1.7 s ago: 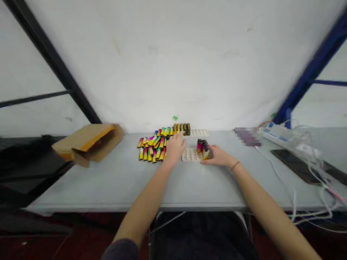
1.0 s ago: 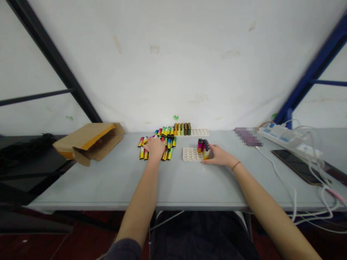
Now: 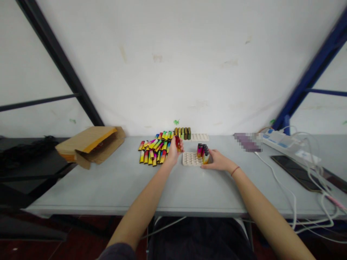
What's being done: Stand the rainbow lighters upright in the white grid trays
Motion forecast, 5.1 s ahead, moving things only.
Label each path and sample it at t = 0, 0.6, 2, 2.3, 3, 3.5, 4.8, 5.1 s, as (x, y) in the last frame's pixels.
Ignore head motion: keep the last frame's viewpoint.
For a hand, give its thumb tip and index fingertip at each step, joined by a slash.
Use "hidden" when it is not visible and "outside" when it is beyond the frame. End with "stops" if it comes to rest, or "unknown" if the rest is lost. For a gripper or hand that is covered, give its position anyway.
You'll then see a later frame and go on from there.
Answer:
red and yellow lighter: (178, 143) (181, 146) (179, 146) (186, 147) (200, 153) stops
left hand: (175, 132)/(180, 141) (176, 132)/(182, 144) (176, 138)/(179, 147) (185, 140)/(186, 146) (200, 153)/(201, 149) (187, 148)/(189, 146) (178, 140)/(177, 138) (179, 141)/(177, 140)

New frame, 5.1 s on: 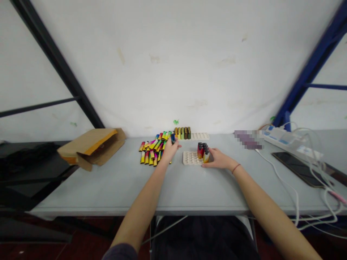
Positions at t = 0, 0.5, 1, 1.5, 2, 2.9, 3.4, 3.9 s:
blue and yellow lighter: (173, 139) (178, 144) (175, 143) (175, 143) (197, 149) (201, 153) stops
left hand: (179, 141)/(177, 140) (176, 134)/(178, 146) (174, 133)/(176, 145) (173, 134)/(177, 144) (200, 152)/(199, 149) (199, 153)/(198, 145) (173, 146)/(174, 146) (180, 151)/(178, 149)

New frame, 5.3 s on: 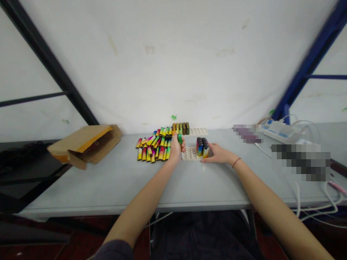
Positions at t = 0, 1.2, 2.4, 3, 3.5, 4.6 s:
green and yellow lighter: (180, 139) hidden (198, 154) hidden hidden hidden
right hand: (201, 162)/(201, 149) (201, 162)/(202, 149) (202, 162)/(201, 148) (201, 162)/(200, 148) (219, 211)/(222, 213) unknown

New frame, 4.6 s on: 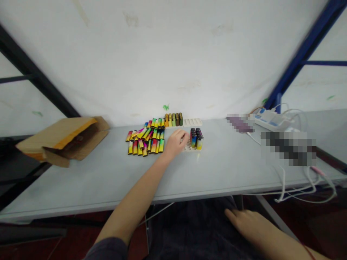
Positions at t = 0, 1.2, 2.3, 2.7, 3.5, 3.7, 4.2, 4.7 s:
green and yellow lighter: hidden hidden (167, 141) (172, 131) (168, 132) (168, 134) (168, 134) (175, 134)
left hand: (187, 134)/(186, 140) (191, 146)/(189, 145) (168, 142)/(165, 144) (169, 124)/(172, 129) (165, 124)/(168, 135) (165, 126)/(169, 135) (165, 127)/(168, 136) (174, 124)/(175, 128)

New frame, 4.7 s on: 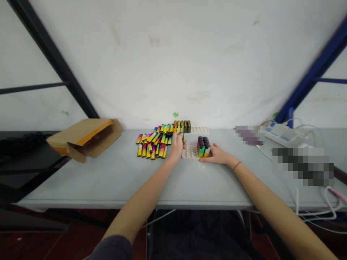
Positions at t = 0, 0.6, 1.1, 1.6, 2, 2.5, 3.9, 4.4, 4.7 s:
green and yellow lighter: (183, 140) (194, 143) stops
red and yellow lighter: hidden hidden hidden hidden (163, 149) (172, 134) (174, 138) (176, 138) (174, 138)
left hand: (183, 131)/(183, 135) (194, 141)/(195, 140) (192, 143)/(195, 138) (166, 142)/(162, 144) (168, 147)/(164, 146) (172, 129)/(172, 132) (171, 131)/(174, 141) stops

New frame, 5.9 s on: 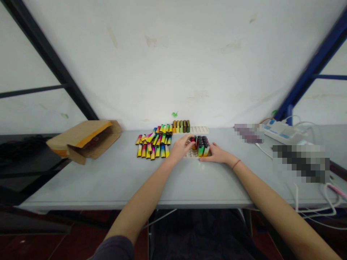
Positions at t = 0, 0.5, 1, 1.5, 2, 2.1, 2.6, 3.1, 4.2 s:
silver and yellow lighter: hidden hidden hidden (175, 146) (174, 137) (174, 134) (175, 137) (175, 137) hidden
left hand: (195, 143)/(195, 139) (193, 142)/(195, 139) (168, 146)/(165, 148) (176, 147)/(174, 148) unknown

